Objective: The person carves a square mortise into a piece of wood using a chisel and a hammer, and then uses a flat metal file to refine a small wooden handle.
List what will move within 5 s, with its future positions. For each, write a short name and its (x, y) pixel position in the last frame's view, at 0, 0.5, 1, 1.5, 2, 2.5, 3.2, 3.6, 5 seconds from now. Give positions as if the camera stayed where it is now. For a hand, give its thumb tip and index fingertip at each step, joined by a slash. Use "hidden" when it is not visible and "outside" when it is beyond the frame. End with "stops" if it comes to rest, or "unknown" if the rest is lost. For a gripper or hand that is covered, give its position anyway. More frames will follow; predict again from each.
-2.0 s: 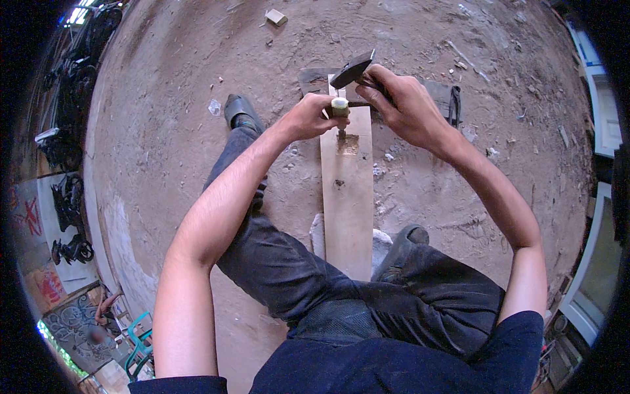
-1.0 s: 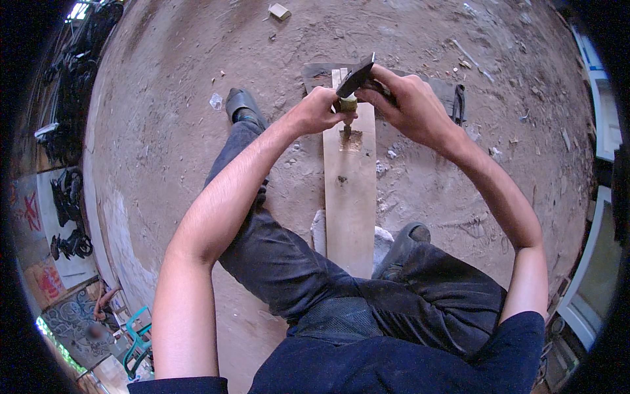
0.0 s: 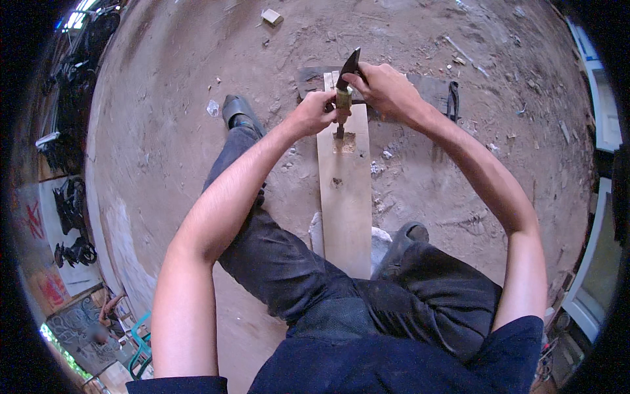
chisel with pale yellow-green handle: (342, 113) (340, 112) (338, 118) (342, 170) (343, 177) stops
hammer with dark head and wooden handle: (372, 83) (373, 59) (384, 66) (391, 115) (390, 233) (393, 230) (396, 227) (399, 227) (392, 218)
left hand: (345, 111)/(345, 106) (345, 108)/(344, 105) (349, 128)/(348, 118) (346, 192)/(352, 186) (344, 200)/(350, 193) (353, 203)/(348, 195) (351, 203)/(352, 196) (357, 199)/(351, 193) (350, 198)/(351, 192)
right hand: (348, 73)/(355, 73) (349, 52)/(347, 52) (360, 61)/(359, 60) (368, 120)/(366, 115) (376, 243)/(371, 233) (379, 240)/(375, 227) (379, 243)/(378, 230) (386, 241)/(382, 230) (375, 239)/(378, 227)

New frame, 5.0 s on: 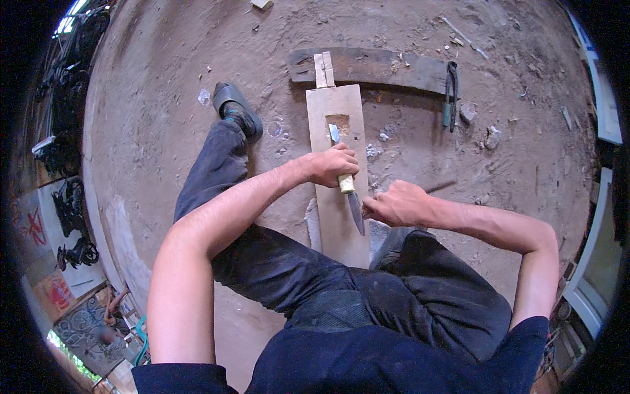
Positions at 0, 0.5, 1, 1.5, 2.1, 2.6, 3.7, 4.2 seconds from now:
right hand: (373, 226)/(376, 213) (377, 226)/(378, 212) (374, 223)/(373, 212) (375, 219)/(374, 210) (374, 219)/(376, 210) (378, 210)/(381, 203) (378, 218)/(378, 206) (372, 232)/(376, 218)

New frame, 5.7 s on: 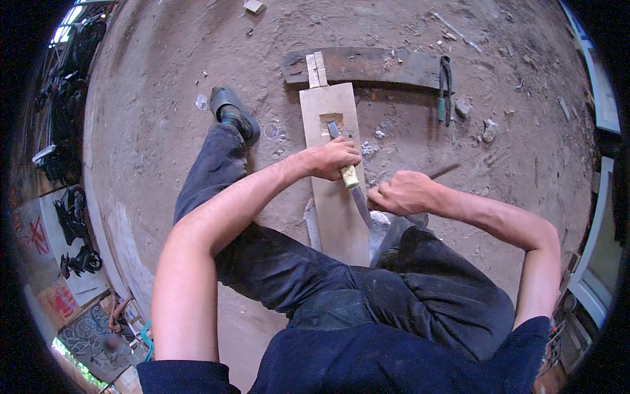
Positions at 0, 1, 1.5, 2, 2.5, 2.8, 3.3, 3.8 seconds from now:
hammer with dark head and wooden handle: (395, 194) (396, 205) (395, 207) (397, 188) (393, 208) (402, 198) (401, 192) (398, 189)
right hand: (382, 206)/(382, 199) (386, 210)/(386, 202) (384, 210)/(386, 201) (382, 203)/(386, 193) (382, 224)/(380, 214) (385, 219)/(389, 202) (386, 206)/(389, 194) (380, 210)/(387, 197)

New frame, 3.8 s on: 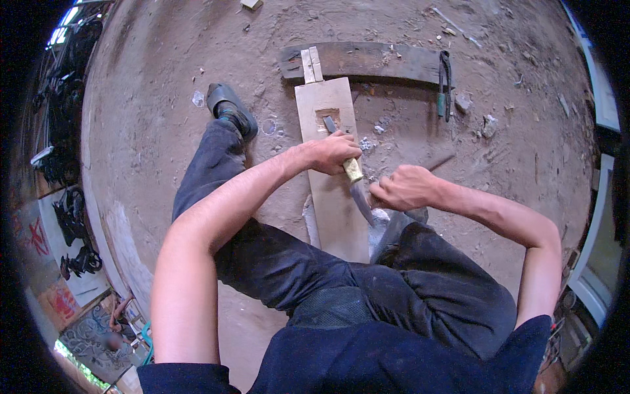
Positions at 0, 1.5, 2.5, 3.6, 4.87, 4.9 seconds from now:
chisel with pale yellow-green handle: (343, 150) (347, 150) (349, 148) (358, 149) (367, 114) (367, 114)
hammer with dark head and wooden handle: (398, 186) (392, 193) (401, 188) (404, 206) (448, 154) (448, 156)
left hand: (342, 170)/(350, 163) (342, 170)/(373, 147) (346, 160)/(370, 139) (363, 163)/(375, 153) (392, 114)/(382, 113) (392, 114)/(382, 114)
right hand: (379, 207)/(386, 195) (375, 208)/(375, 192) (382, 190)/(387, 177) (389, 216)/(394, 202) (444, 131)/(441, 146) (444, 131)/(439, 146)

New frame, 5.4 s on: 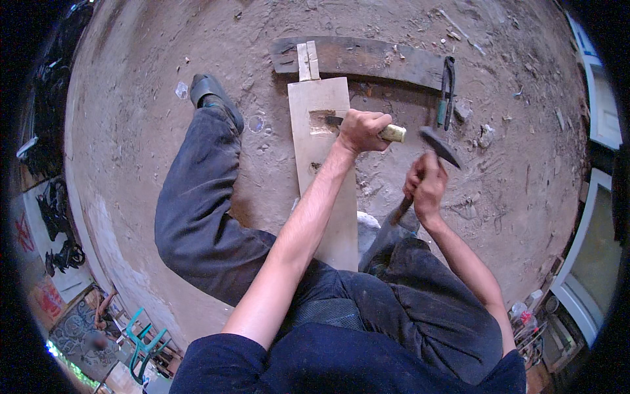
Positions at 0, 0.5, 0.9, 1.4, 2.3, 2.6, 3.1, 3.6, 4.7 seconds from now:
hammer with dark head and wooden handle: (423, 177) (415, 174) (424, 169) (423, 173) (426, 167) (428, 165) (432, 163) (431, 169) (421, 181)
right hand: (420, 151)/(414, 169) (429, 147)/(418, 168) (431, 140)/(421, 165) (435, 139)/(426, 165) (431, 140)/(422, 161) (433, 134)/(427, 165) (439, 135)/(429, 163) (444, 141)/(428, 165) (430, 152)/(417, 175)

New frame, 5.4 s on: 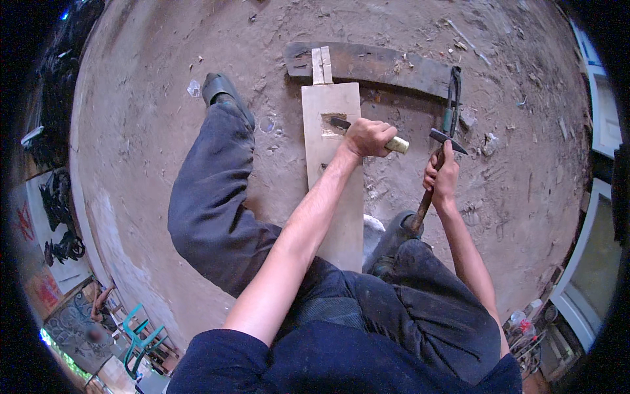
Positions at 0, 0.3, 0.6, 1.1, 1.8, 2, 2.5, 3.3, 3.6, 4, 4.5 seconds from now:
hammer with dark head and wooden handle: (437, 172) (433, 173) (429, 179) (424, 182) (429, 180) (426, 182) (432, 186) (431, 182) (429, 186) (451, 198) (455, 186)
right hand: (448, 142)/(436, 165) (443, 143)/(431, 167) (447, 156)/(428, 172) (436, 155)/(423, 177) (439, 152)/(428, 175) (437, 154)/(425, 177) (445, 159)/(428, 178) (445, 153)/(431, 178) (420, 161)/(424, 176) (446, 192)/(443, 189) (462, 194)/(464, 192)

